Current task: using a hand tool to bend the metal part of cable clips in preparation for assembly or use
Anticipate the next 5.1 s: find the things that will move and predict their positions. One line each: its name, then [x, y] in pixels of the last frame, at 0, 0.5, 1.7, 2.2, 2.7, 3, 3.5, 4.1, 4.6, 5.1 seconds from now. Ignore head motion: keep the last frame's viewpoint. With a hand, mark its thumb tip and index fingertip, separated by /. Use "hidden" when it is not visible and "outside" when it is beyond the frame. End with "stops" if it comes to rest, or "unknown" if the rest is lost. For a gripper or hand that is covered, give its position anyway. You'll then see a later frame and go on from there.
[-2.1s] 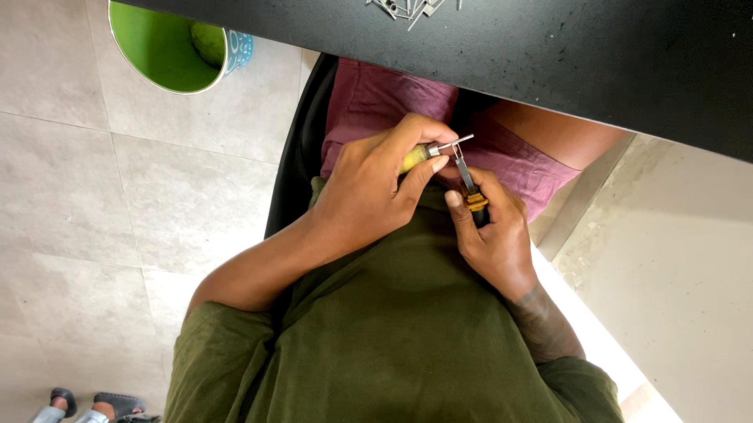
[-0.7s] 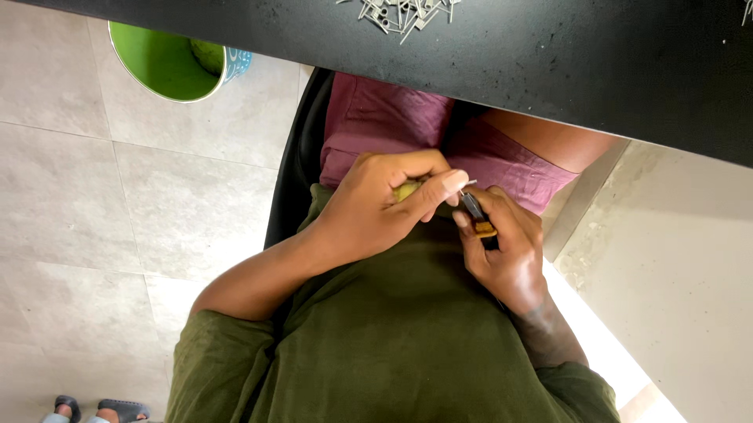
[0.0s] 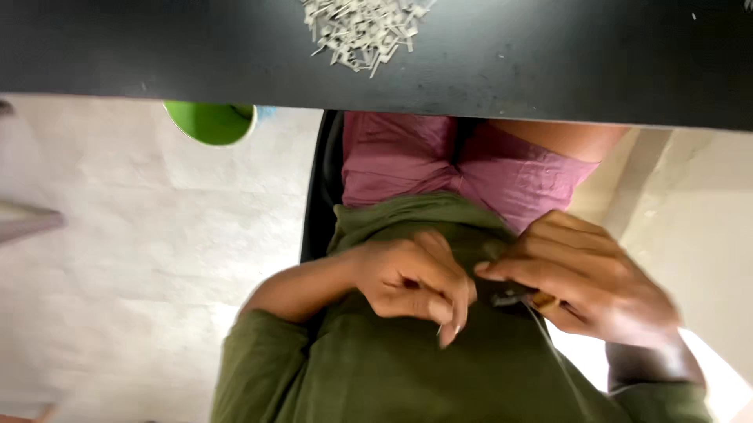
pliers with yellow and black handles: [537, 300] [529, 267] [504, 217] [515, 218] [516, 218] [517, 212] [530, 209] [514, 243] [470, 248] [482, 238]
yellow-handled metal rod tool: [425, 253] [457, 316] [437, 196] [443, 213] [444, 216] [447, 208] [464, 206] hidden hidden hidden
small cable clip with metal prongs: [460, 242] [472, 304] [478, 181] [473, 190] [472, 191] [469, 178] [474, 179] [447, 233] [409, 227] [411, 250]
left hand: [446, 315]/[459, 332] [470, 303]/[435, 353] [472, 170]/[478, 191] [467, 172]/[474, 219] [467, 179]/[479, 226] [446, 174]/[468, 175] [469, 190]/[470, 178] [429, 230]/[435, 221] [393, 222]/[401, 223] [407, 235]/[401, 238]
right hand: [524, 296]/[486, 269] [515, 230]/[495, 243] [477, 206]/[476, 190] [487, 210]/[481, 197] [492, 209]/[485, 199] [499, 200]/[491, 192] [532, 191]/[503, 180] [497, 230]/[483, 194] [507, 225]/[440, 200] [481, 206]/[439, 187]

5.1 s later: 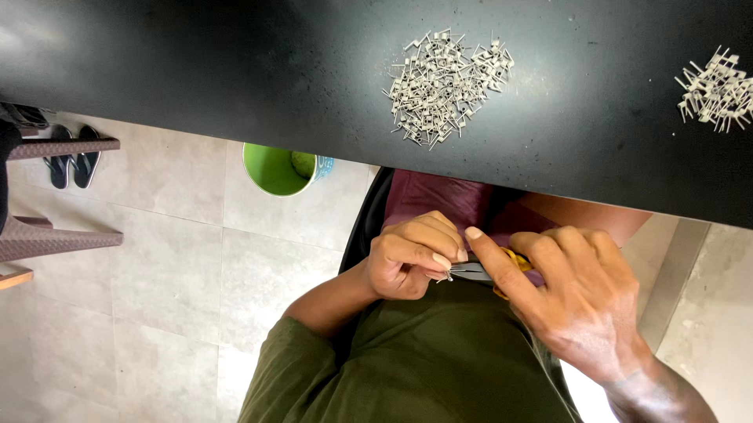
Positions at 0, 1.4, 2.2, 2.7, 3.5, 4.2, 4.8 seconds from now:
pliers with yellow and black handles: [504, 273] [499, 285] [488, 296] [492, 311] [547, 303] [475, 276] [478, 280]
small cable clip with metal prongs: [446, 275] [450, 276] [437, 279] [436, 315] [455, 233] [457, 246] [457, 245]
left hand: [444, 263]/[440, 264] [451, 269]/[444, 268] [431, 271]/[433, 272] [429, 311]/[430, 310] [459, 225]/[448, 241] [451, 236]/[440, 244] [447, 235]/[436, 241]
right hand: [504, 247]/[472, 229] [507, 266]/[476, 244] [489, 284]/[465, 256] [491, 274]/[462, 276] [524, 287]/[513, 268] [456, 278]/[456, 262] [456, 277]/[460, 264]

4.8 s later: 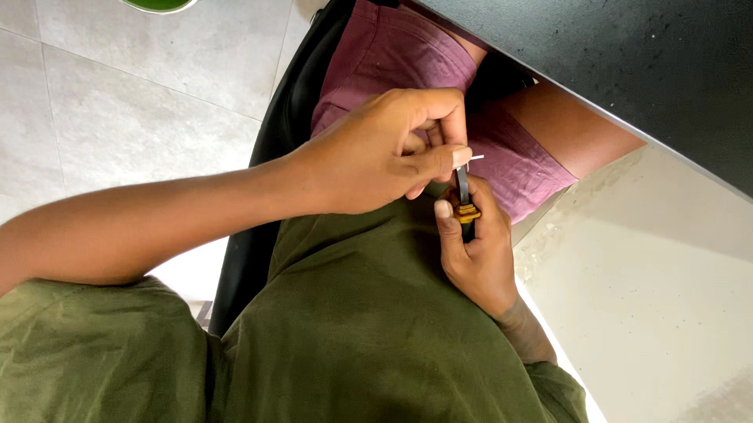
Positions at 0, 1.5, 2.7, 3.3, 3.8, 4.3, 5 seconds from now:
pliers with yellow and black handles: [466, 209] [479, 216] [714, 62] [735, 26] [672, 249] [542, 206] [497, 201]
yellow-handled metal rod tool: [461, 160] outside [462, 196] [482, 195] [537, 200] [482, 162] [455, 163]
small cable clip with metal prongs: hidden hidden hidden hidden [604, 201] [541, 144] [497, 152]
left hand: [469, 155]/[449, 161] outside [492, 208]/[472, 214] [513, 220]/[520, 206] [567, 228]/[614, 176] [518, 176]/[531, 149] [488, 169]/[491, 157]
right hand: [441, 203]/[443, 183] [468, 222]/[468, 194] [714, 1]/outside outside [596, 202]/[620, 200] [518, 205]/[536, 167] [476, 192]/[482, 164]

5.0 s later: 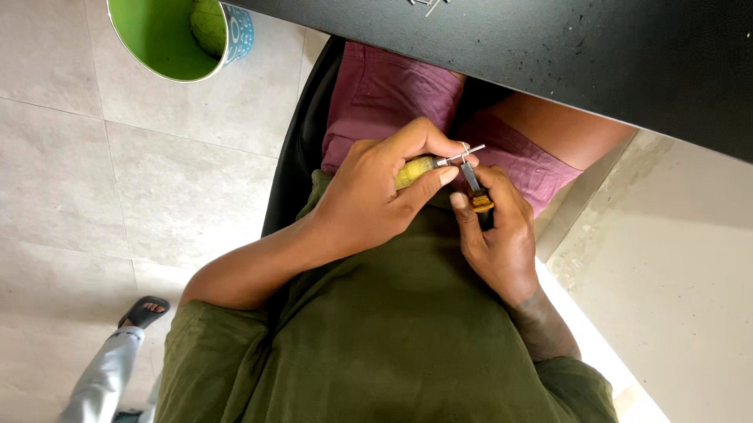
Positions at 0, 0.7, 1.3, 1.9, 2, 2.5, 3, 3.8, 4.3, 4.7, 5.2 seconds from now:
pliers with yellow and black handles: [479, 200] [484, 214] [551, 309] [527, 271] [538, 248] [516, 217] [512, 213] [531, 212] [528, 211] [539, 199] [545, 214]
yellow-handled metal rod tool: [421, 168] [413, 176] [439, 242] [471, 323] [468, 298] [458, 186] [457, 184] [457, 196] [482, 178] [485, 181] [510, 177]
small cable clip with metal prongs: [465, 154] [462, 177] [468, 235] [477, 309] [481, 284] [498, 173] [496, 172] [495, 177] [495, 171] [500, 154] [503, 181]
left hand: [450, 168]/[453, 158] [462, 164]/[445, 194] [466, 333]/[458, 354] [489, 316]/[433, 363] [506, 304]/[457, 324] [500, 160]/[501, 185] [500, 161]/[492, 186] [493, 157]/[486, 208] [502, 153]/[485, 203] [490, 162]/[499, 149] [499, 179]/[495, 168]
right hand: [457, 193]/[462, 168] [454, 208]/[457, 187] [541, 306]/[500, 277] [502, 234]/[498, 247] [518, 230]/[509, 223] [489, 202]/[498, 166] [487, 199]/[491, 168] [505, 199]/[500, 180] [512, 188]/[507, 178] [537, 176]/[516, 167] [534, 176]/[532, 171]

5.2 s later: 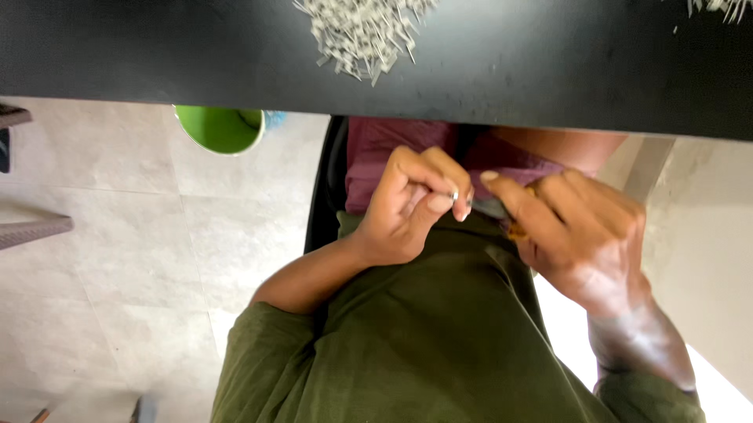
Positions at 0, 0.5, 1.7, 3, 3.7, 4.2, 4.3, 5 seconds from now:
pliers with yellow and black handles: [515, 221] [482, 247] [474, 239] [490, 240] [468, 246] [461, 258] [461, 264] [467, 279]
small cable clip with metal prongs: [461, 199] [413, 234] [401, 249] [411, 254] [413, 243] [398, 251] [396, 261] [405, 294]
left hand: [442, 198]/[441, 190] [395, 225]/[407, 222] [405, 225]/[410, 233] [413, 246]/[407, 240] [409, 233]/[401, 234] [387, 246]/[391, 244] [379, 254]/[390, 251] [393, 291]/[399, 292]
right hand: [498, 189]/[497, 185] [486, 229]/[455, 193] [473, 202]/[433, 190] [485, 222]/[462, 191] [469, 225]/[438, 200] [458, 254]/[431, 213] [456, 245]/[427, 220] [465, 238]/[435, 241]

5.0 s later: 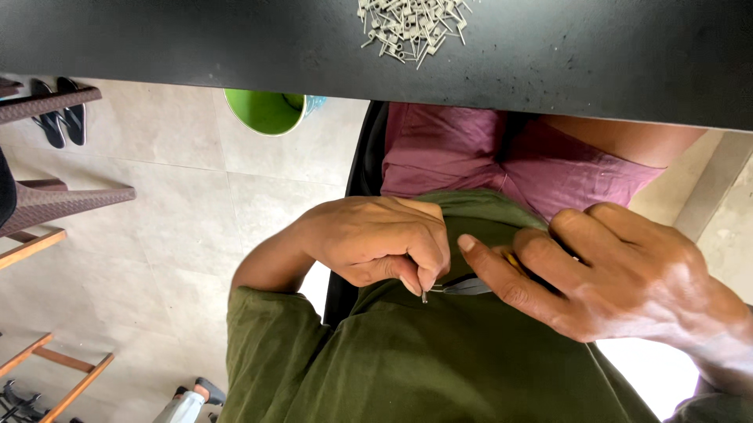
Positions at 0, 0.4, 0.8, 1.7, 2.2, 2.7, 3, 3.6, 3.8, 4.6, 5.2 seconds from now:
pliers with yellow and black handles: [500, 277] [612, 263] [482, 212] [483, 212] [481, 216] [494, 220] [552, 223] [649, 241] outside [491, 56] [552, 54]
yellow-handled metal rod tool: hidden hidden [414, 189] [436, 179] [435, 181] [440, 188] [460, 203] [480, 203] [487, 202] [470, 199] [485, 195]
small cable clip with metal prongs: [432, 288] [439, 187] [445, 174] [445, 181] [442, 185] [426, 195] [443, 208] [695, 17] [695, 17] hidden hidden
left hand: [421, 283]/[427, 285] [447, 176]/[441, 187] [447, 162]/[433, 176] [444, 170]/[430, 180] [438, 176]/[426, 184] [443, 189]/[426, 195] [463, 193]/[444, 206] outside/[580, 15] [531, 210]/[511, 219] [500, 200]/[493, 204] [516, 205]/[524, 195]
right hand: [502, 233]/[468, 235] [579, 253]/[573, 208] [462, 217]/[459, 184] [460, 214]/[463, 192] [458, 217]/[461, 193] [474, 219]/[468, 192] [524, 230]/[517, 194] [604, 241]/[603, 201] [722, 145]/outside [478, 26]/[467, 10] [559, 34]/[553, 13]

